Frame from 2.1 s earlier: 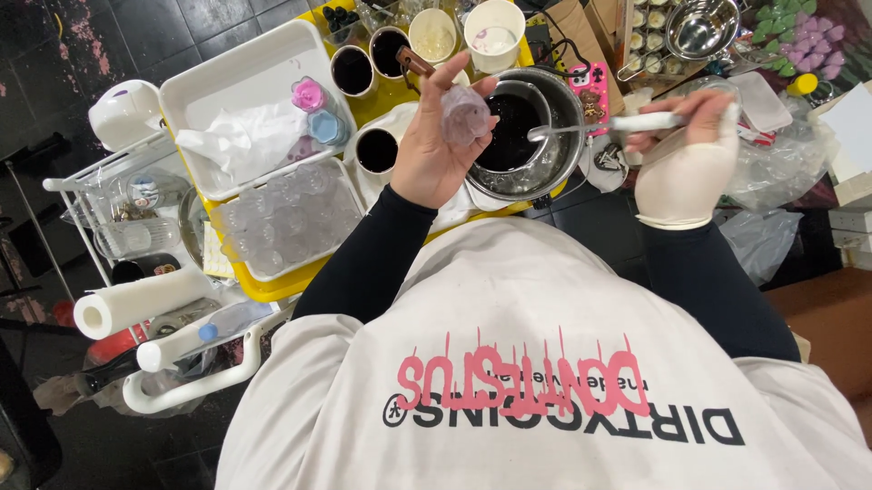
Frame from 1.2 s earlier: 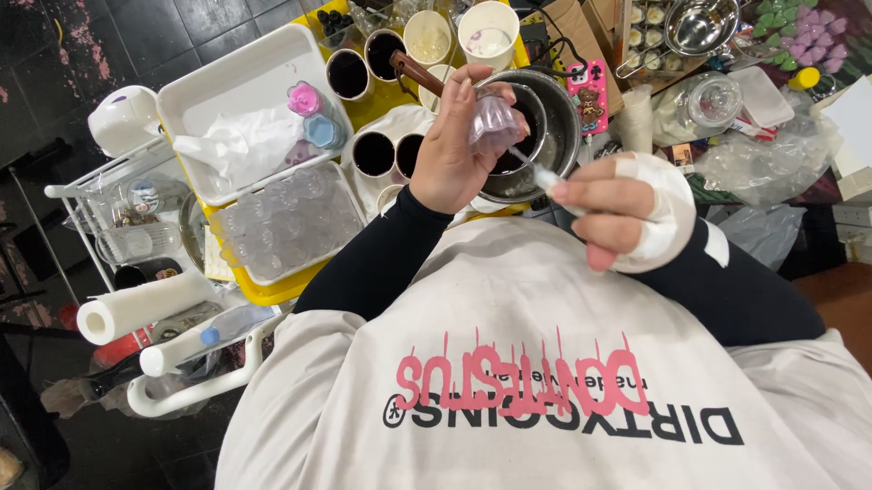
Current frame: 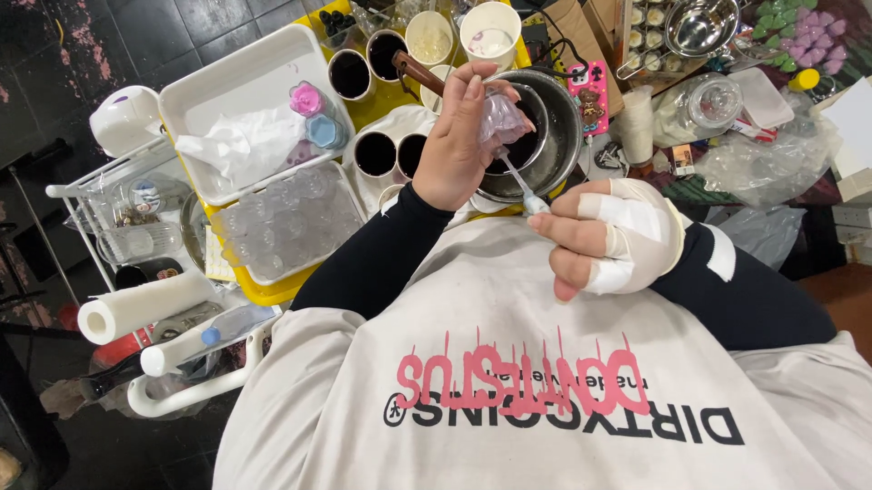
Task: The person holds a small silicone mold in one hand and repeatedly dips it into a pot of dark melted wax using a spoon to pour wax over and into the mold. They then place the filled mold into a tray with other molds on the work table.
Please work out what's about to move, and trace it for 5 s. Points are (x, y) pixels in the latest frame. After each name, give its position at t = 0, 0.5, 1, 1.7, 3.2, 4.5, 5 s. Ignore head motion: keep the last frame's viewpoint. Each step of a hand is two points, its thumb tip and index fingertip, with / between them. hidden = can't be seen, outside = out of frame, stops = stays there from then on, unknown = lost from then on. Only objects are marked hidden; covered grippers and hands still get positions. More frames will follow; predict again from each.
white-handled metal spoon: (535, 206) (556, 176) (572, 170) (543, 167) (525, 183) (544, 179) (554, 175)
right hand: (541, 281)/(560, 252) (564, 230)/(578, 209) (626, 231)/(617, 200) (565, 239)/(574, 204) (528, 262)/(547, 225) (574, 241)/(576, 213) (592, 239)/(592, 208)

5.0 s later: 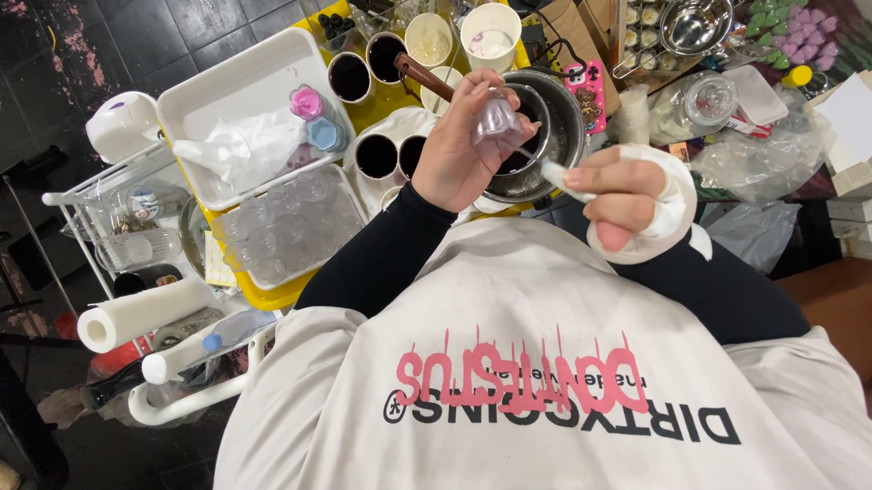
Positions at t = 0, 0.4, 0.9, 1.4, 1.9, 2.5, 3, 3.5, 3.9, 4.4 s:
translucent flower-shaped silicone mold: (496, 122) (490, 126) (482, 123) (503, 118) (525, 115) (532, 122) stops
white-handled metal spoon: (553, 173) (543, 190) (523, 194) (513, 179) (551, 177) (578, 186) (593, 189) (599, 187) (628, 166) (614, 171)
left hand: (480, 88)/(495, 81) (474, 90)/(487, 80) (468, 86)/(481, 79) (487, 85)/(503, 73) (511, 78)/(523, 69) (519, 89)/(526, 79) (518, 92)/(526, 79) (516, 86)/(526, 74) (503, 80)/(526, 70) (505, 80)/(529, 71)
right hand: (592, 236)/(591, 205) (579, 259)/(581, 220) (549, 277)/(557, 232) (513, 251)/(529, 225) (552, 252)/(577, 224) (593, 260)/(616, 226) (619, 263)/(635, 223) (636, 263)/(642, 220) (703, 229)/(673, 190) (675, 243)/(653, 200)

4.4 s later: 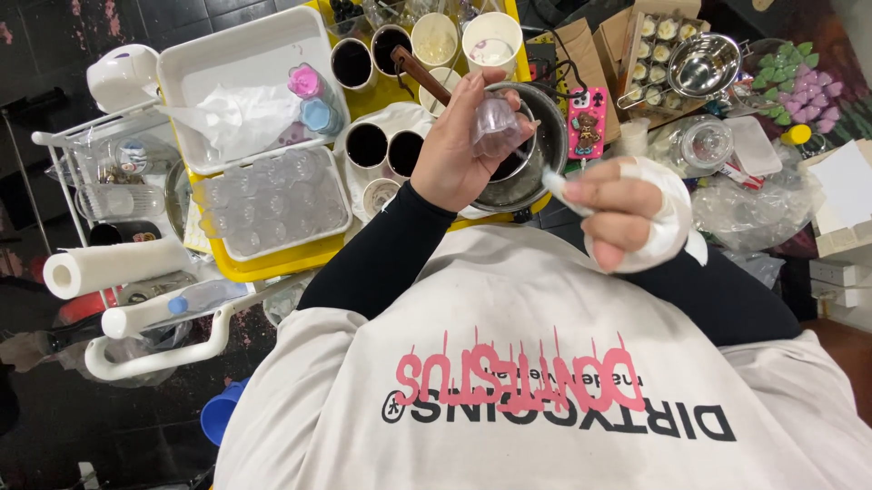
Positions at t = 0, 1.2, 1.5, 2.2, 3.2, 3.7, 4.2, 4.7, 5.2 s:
white-handled metal spoon: (555, 182) (553, 186) (554, 193) (531, 164) (520, 173) (526, 192) (542, 186) (543, 190) (537, 192)
left hand: (474, 81)/(499, 76) (472, 81)/(494, 79) (470, 78)/(492, 76) (480, 89)/(501, 79) stops
right hand: (597, 259)/(588, 216) (590, 254)/(591, 219) (599, 259)/(594, 223) (545, 244)/(560, 206) (526, 252)/(544, 213) (539, 268)/(559, 231) (588, 247)/(578, 214) (583, 254)/(582, 219) (555, 271)/(569, 229)

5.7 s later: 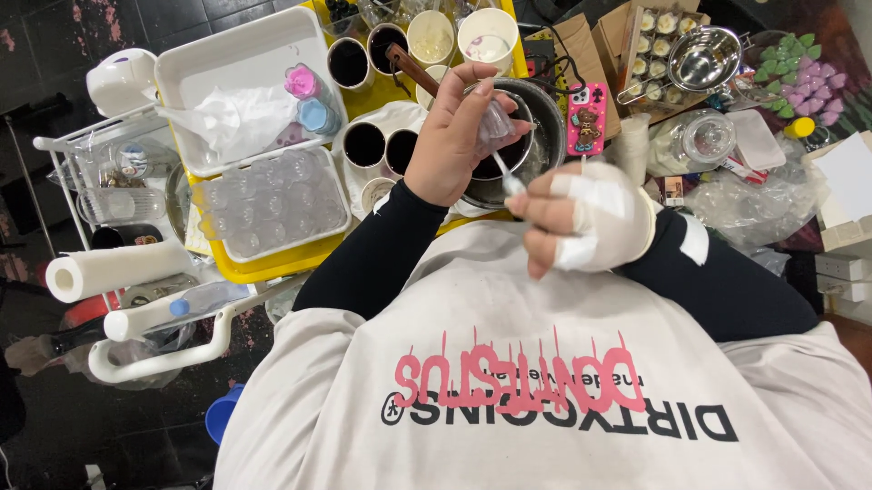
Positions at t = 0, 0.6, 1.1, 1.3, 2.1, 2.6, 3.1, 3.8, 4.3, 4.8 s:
translucent flower-shaped silicone mold: (493, 124) (492, 125) (482, 120) (481, 121) (483, 124) (484, 121) (485, 124) (477, 128) (467, 138) (459, 136)
white-handled metal spoon: (514, 186) (519, 201) (529, 183) (543, 188) (546, 189) (544, 181) (538, 167) (567, 142) (546, 129) (557, 132)
left hand: (484, 87)/(493, 73) (481, 85)/(494, 75) (461, 82)/(484, 63) (459, 84)/(480, 66) (463, 88)/(484, 75) (466, 88)/(486, 72) (463, 88)/(486, 72) (426, 108)/(473, 112) (405, 113)/(454, 126) (395, 109)/(445, 123)
right hand: (516, 271)/(536, 232) (523, 284)/(541, 245) (548, 270)/(560, 223) (576, 269)/(578, 221) (594, 265)/(585, 217) (584, 255)/(579, 213) (577, 235)/(576, 198) (662, 122)/(632, 124) (631, 63)/(597, 104) (631, 66)/(601, 108)

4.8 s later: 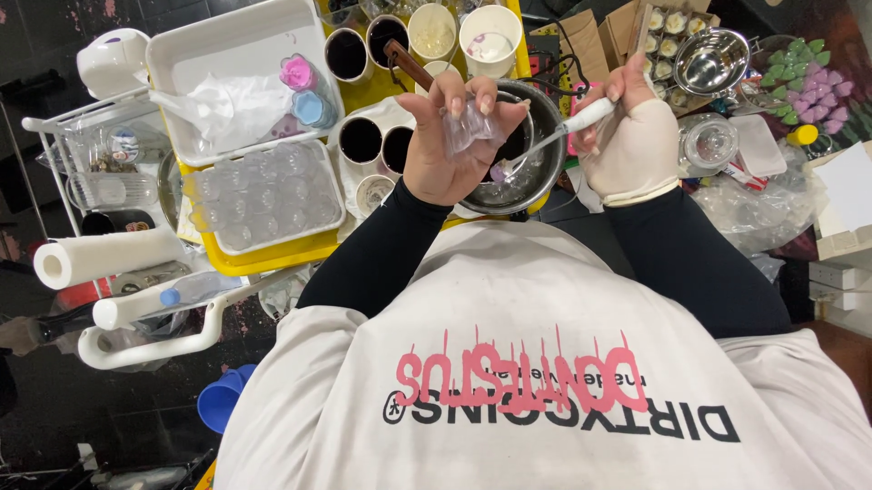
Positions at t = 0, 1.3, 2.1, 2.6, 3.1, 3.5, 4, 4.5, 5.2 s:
translucent flower-shaped silicone mold: (470, 128) (435, 121) (406, 109) (396, 104) (401, 104) (419, 72) (445, 66) (445, 63) (453, 64)
white-handled metal spoon: (570, 125) (538, 127) (538, 126) (535, 117) (544, 116) (572, 100) (465, 130) (481, 123) (489, 121)
left hand: (405, 98)/(456, 114) (407, 98)/(428, 89) (382, 82)/(402, 70) (373, 74)/(392, 61) (379, 75)/(397, 61) (397, 39)/(421, 36) (440, 40)/(453, 36) (439, 32)/(452, 33) (455, 44)/(460, 35)
right hand: (650, 58)/(617, 102) (546, 130)/(552, 134) (606, 104)/(586, 137) (603, 100)/(584, 134) (619, 93)/(596, 129) (673, 95)/(632, 106) (469, 208)/(483, 173) (486, 163)/(504, 153) (503, 144)/(516, 148)

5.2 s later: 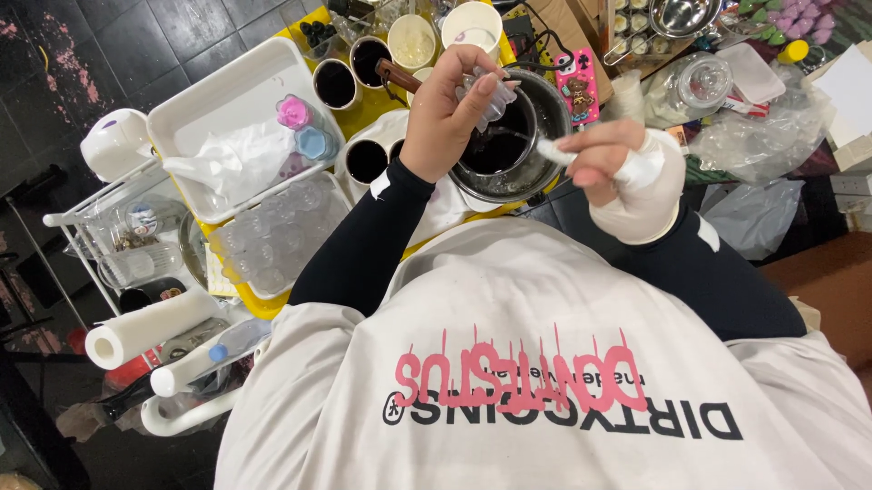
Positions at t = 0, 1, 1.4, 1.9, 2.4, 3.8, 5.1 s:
translucent flower-shaped silicone mold: (490, 99) (492, 100) (491, 99) (488, 97) (458, 107) (451, 127) (472, 125)
white-handled metal spoon: (549, 150) (541, 143) (538, 141) (539, 144) (542, 135) (635, 108) (523, 169)
left hand: (491, 81)/(492, 71) (491, 78)/(491, 68) (492, 76)/(491, 69) (485, 74)/(488, 65) (423, 66)/(452, 68) (421, 84)/(451, 85) (450, 89)/(461, 94)
right hand: (570, 170)/(579, 169) (543, 167)/(560, 161) (542, 164)/(558, 157) (543, 169)/(560, 162) (546, 160)/(552, 149) (762, 97)/(706, 120) (548, 262)/(561, 212)

